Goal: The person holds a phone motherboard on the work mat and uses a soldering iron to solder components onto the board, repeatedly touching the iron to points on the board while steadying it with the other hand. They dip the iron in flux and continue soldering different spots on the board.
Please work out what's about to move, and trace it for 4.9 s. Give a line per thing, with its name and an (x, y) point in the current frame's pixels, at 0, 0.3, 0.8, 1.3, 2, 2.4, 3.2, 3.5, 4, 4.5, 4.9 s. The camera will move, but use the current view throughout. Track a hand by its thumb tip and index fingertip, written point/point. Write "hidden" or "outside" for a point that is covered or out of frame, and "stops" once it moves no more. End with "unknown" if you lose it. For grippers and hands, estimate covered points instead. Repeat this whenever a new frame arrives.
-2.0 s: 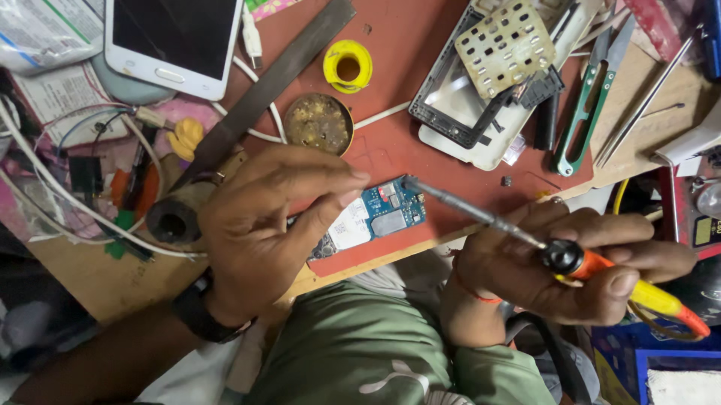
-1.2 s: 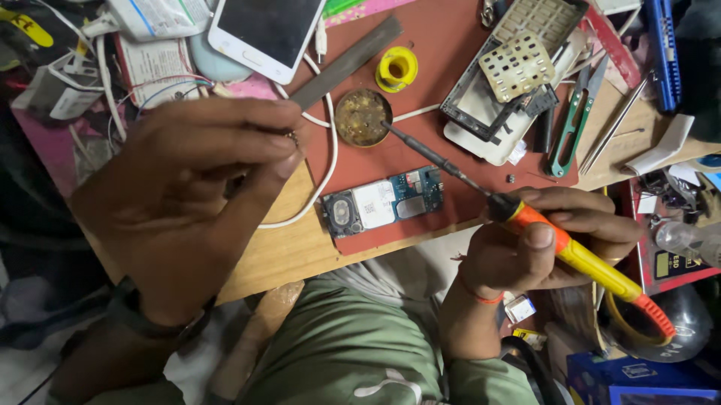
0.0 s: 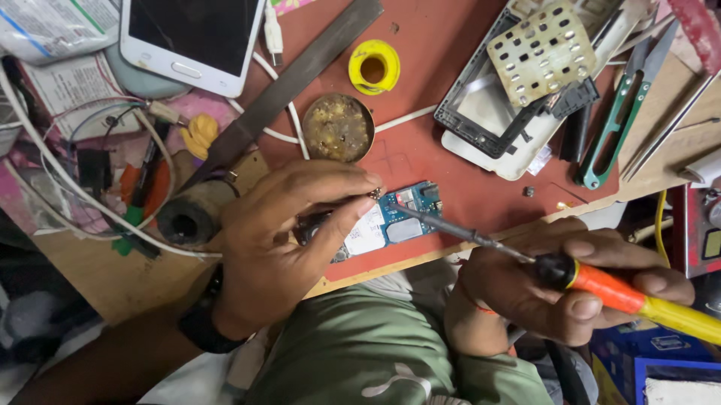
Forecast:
orange and yellow soldering iron: (558, 271) (555, 273) (549, 272) (547, 272) (548, 272) (612, 262) (636, 290) (652, 311) (677, 342) (565, 321) (538, 314)
flat metal file: (287, 85) (287, 85) (287, 85) (287, 85) (287, 85) (287, 85) (275, 101) (244, 103) (199, 122) (385, 243) (389, 255)
tiny metal connector component: (377, 192) (375, 196) (376, 196) (376, 194) (376, 195) (381, 189) (389, 178) stops
left hand: (361, 201)/(359, 180) (356, 202)/(361, 184) (360, 207)/(363, 184) (364, 209)/(362, 181) (365, 207)/(363, 181) (365, 191)/(363, 177) (243, 169)/(218, 151) (224, 178)/(206, 140) (170, 252)/(159, 213) (366, 284)/(352, 277) (378, 293)/(355, 298)
right hand: (612, 303)/(679, 257) (599, 309)/(662, 268) (592, 311)/(659, 272) (587, 308)/(623, 264) (594, 305)/(647, 270) (662, 296)/(672, 249) (683, 280)/(621, 286) (698, 300)/(636, 308) outside/(687, 346) (582, 356)/(592, 323) (549, 339)/(564, 317)

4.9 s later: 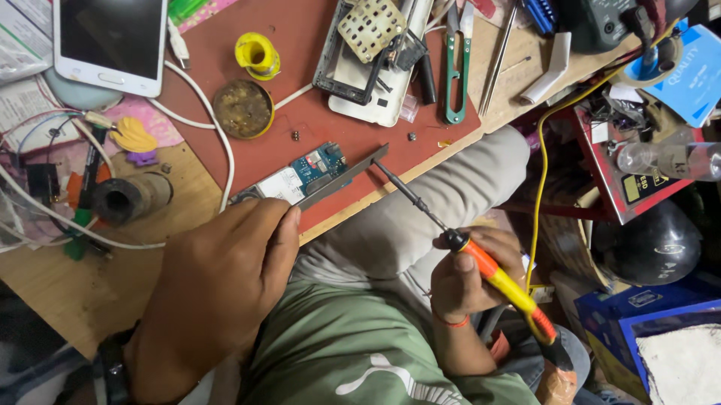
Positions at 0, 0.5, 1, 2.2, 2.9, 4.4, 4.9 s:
orange and yellow soldering iron: (457, 240) (450, 250) (452, 251) (567, 288) (431, 223) (451, 162) (461, 169)
flat metal file: (310, 200) (305, 204) (308, 204) (217, 224) (66, 177) (56, 171) (56, 171)
yellow solder wire spool: (257, 55) (257, 55) (257, 55) (257, 55) (257, 55) (261, 61) (263, 72)
left hand: (296, 221)/(279, 231) (293, 222)/(278, 234) (292, 224)/(283, 233) (185, 251)/(193, 239) (36, 195)/(25, 199) (252, 78)/(240, 28) (263, 90)/(246, 47)
right hand: (468, 254)/(480, 239) (459, 265)/(470, 251) (465, 262)/(470, 251) (586, 308)/(568, 296) (445, 237)/(466, 213) (472, 178)/(476, 156) (493, 182)/(493, 162)

